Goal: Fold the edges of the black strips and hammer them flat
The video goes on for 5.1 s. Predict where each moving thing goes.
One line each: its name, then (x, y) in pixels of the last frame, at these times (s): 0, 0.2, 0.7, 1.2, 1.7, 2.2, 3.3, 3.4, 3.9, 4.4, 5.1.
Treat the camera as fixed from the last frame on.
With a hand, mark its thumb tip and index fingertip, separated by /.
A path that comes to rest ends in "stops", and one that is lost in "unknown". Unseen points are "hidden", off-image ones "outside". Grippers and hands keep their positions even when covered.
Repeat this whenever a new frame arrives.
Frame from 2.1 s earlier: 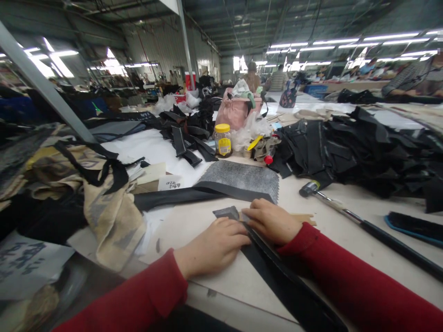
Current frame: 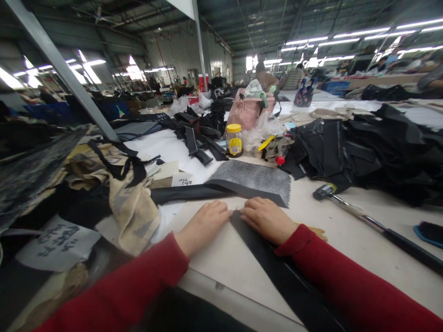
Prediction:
black fabric strip: (276, 267) (275, 269) (278, 271) (301, 282) (326, 290) (321, 285) (313, 281) (314, 281) (315, 287) (309, 288) (296, 242)
flat wooden stick: (287, 224) (290, 224) (283, 222) (315, 221) stops
left hand: (230, 219)/(231, 218) (223, 220)/(226, 220) (241, 214)/(242, 210) (260, 227)/(256, 224) (289, 230)/(288, 229) (283, 225)/(285, 228) (261, 220)/(270, 223) (261, 220)/(270, 223) (265, 222)/(269, 228) (261, 230)/(261, 231) (245, 209)/(250, 207)
right hand: (242, 217)/(244, 218) (241, 218)/(244, 218) (249, 226)/(247, 212) (303, 219)/(294, 216) (295, 249)/(297, 251) (292, 248)/(297, 247) (293, 248)/(277, 237) (293, 248)/(276, 238) (293, 249)/(274, 239) (287, 248)/(274, 242) (367, 226)/(354, 215)

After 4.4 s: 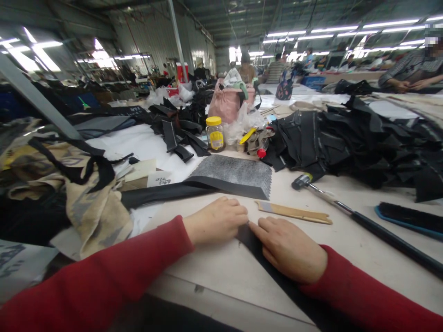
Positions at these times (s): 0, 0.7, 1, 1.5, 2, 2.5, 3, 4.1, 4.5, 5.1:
black fabric strip: (285, 279) (274, 233) (291, 240) (311, 241) (308, 248) stops
mallet with black grip: (352, 214) (353, 212) (353, 213) (352, 214) (346, 214) (341, 221) (342, 224) (341, 221) stops
left hand: (241, 226)/(241, 226) (225, 207)/(230, 203) (256, 219)/(259, 212) (336, 265)/(332, 236) (322, 263)/(322, 254) (327, 271)/(327, 252) (324, 267)/(329, 253) stops
right hand: (266, 242)/(254, 236) (336, 213)/(326, 202) (341, 212)/(334, 201) (356, 219)/(340, 205) (342, 215)/(333, 204) (340, 222)/(331, 215) stops

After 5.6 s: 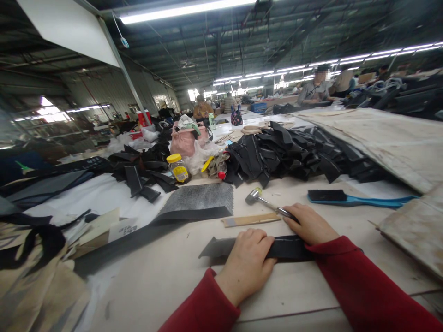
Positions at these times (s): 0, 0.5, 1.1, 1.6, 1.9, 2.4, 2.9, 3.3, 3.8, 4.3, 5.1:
mallet with black grip: (288, 215) (288, 215) (302, 218) (358, 267) (335, 263) (328, 261) (331, 253) (333, 246) (309, 265) (308, 261) (285, 259)
left hand: (276, 259)/(277, 246) (276, 260)/(277, 247) (277, 260)/(278, 249) (281, 265)/(280, 247) (280, 264)/(278, 250) (272, 261)/(273, 249) (261, 262)/(266, 249) (262, 263)/(266, 251) (260, 266)/(264, 256) (240, 259)/(245, 253) (235, 266)/(243, 255)
right hand: (285, 217)/(280, 212) (286, 217)/(281, 213) (299, 219)/(293, 216) (382, 296)/(354, 259) (356, 286)/(330, 254) (347, 287)/(320, 255) unknown

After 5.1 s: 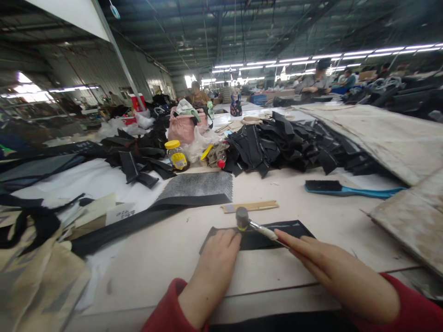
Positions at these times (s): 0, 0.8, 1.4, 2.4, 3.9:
black fabric strip: (258, 237) (255, 238) (261, 238) (258, 241) (275, 241)
mallet with black grip: (284, 241) (266, 231) (271, 251) (352, 231) (334, 208)
left hand: (235, 248)/(242, 239) (231, 257)/(241, 246) (233, 257)/(241, 249) (230, 260)/(239, 249) (274, 240)/(271, 231)
right hand: (298, 252)/(275, 231) (275, 241)/(257, 225) (287, 254)/(264, 234) (358, 260)/(335, 228) (292, 228)/(281, 218)

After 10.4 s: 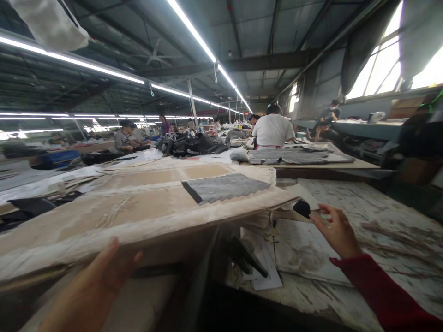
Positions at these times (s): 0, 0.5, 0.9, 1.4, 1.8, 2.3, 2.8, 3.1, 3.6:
small black fabric piece: (302, 208) (296, 235) (299, 238) (271, 244) (233, 271) (213, 281) (219, 288) (221, 288) (220, 284)
right hand: (314, 217)/(319, 206) (294, 226)/(289, 228) (299, 230)/(294, 227) (270, 233)/(275, 246) (234, 271)/(245, 280) (234, 271)/(237, 274) (222, 286)/(228, 294) (226, 281)/(239, 295) (227, 276)/(242, 290)

